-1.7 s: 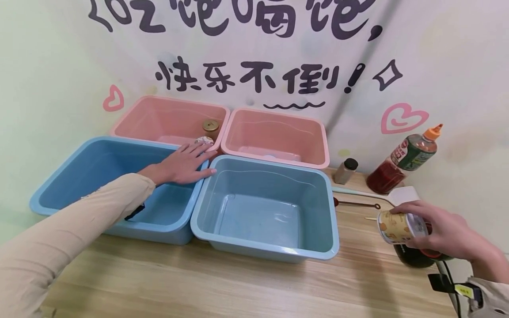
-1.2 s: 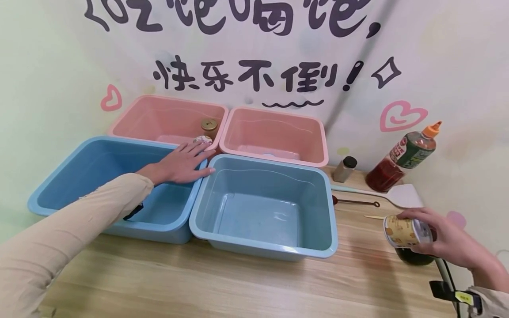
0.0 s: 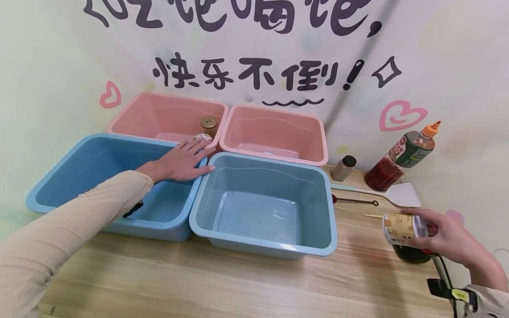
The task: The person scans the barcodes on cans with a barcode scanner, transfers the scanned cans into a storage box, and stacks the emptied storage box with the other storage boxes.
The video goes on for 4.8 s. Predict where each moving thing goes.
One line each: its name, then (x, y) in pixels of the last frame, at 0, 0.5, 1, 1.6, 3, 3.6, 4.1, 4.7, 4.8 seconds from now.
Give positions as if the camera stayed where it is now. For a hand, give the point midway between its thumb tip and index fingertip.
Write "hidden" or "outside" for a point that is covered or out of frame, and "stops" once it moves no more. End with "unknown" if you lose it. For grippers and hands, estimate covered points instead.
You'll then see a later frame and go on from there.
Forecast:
yellow-labelled can: (404, 229) (397, 215) (351, 159) (275, 135) (249, 146) hidden hidden hidden hidden
right hand: (400, 228) (395, 213) (350, 160) (274, 136) (245, 149) (244, 152) (248, 147) (263, 141) (266, 141)

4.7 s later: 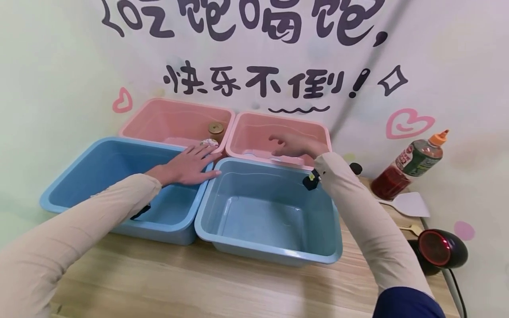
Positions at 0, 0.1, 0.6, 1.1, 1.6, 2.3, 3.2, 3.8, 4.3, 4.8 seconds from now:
light blue-grey plastic storage box: (269, 213) (269, 213) (269, 213) (269, 213) (269, 213) (269, 213) (274, 213) (276, 214) (281, 216) (283, 216)
right hand: (269, 147) (271, 147) (289, 153) (318, 169) (333, 192) (327, 202) (333, 203) (335, 204) (338, 206) (340, 205)

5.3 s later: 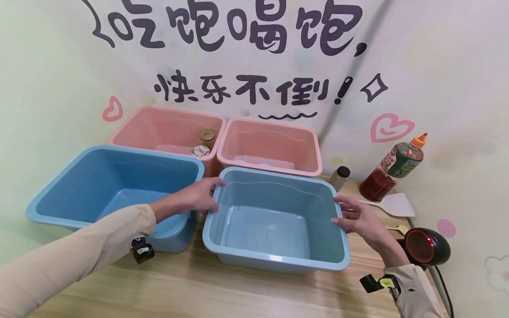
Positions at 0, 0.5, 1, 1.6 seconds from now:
light blue-grey plastic storage box: (276, 220) (280, 219) (284, 203) (254, 175)
left hand: (223, 196) (221, 190) (212, 166) (178, 132)
right hand: (331, 208) (344, 203) (365, 186) (352, 153)

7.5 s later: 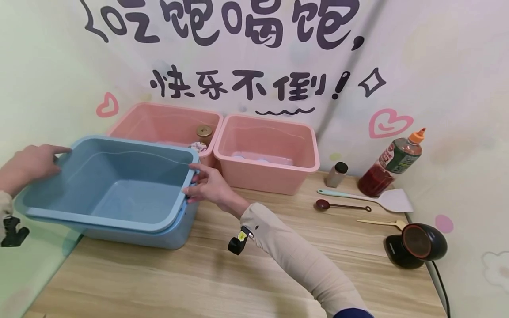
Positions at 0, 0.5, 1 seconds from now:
right hand: (185, 178) (186, 177) (200, 172)

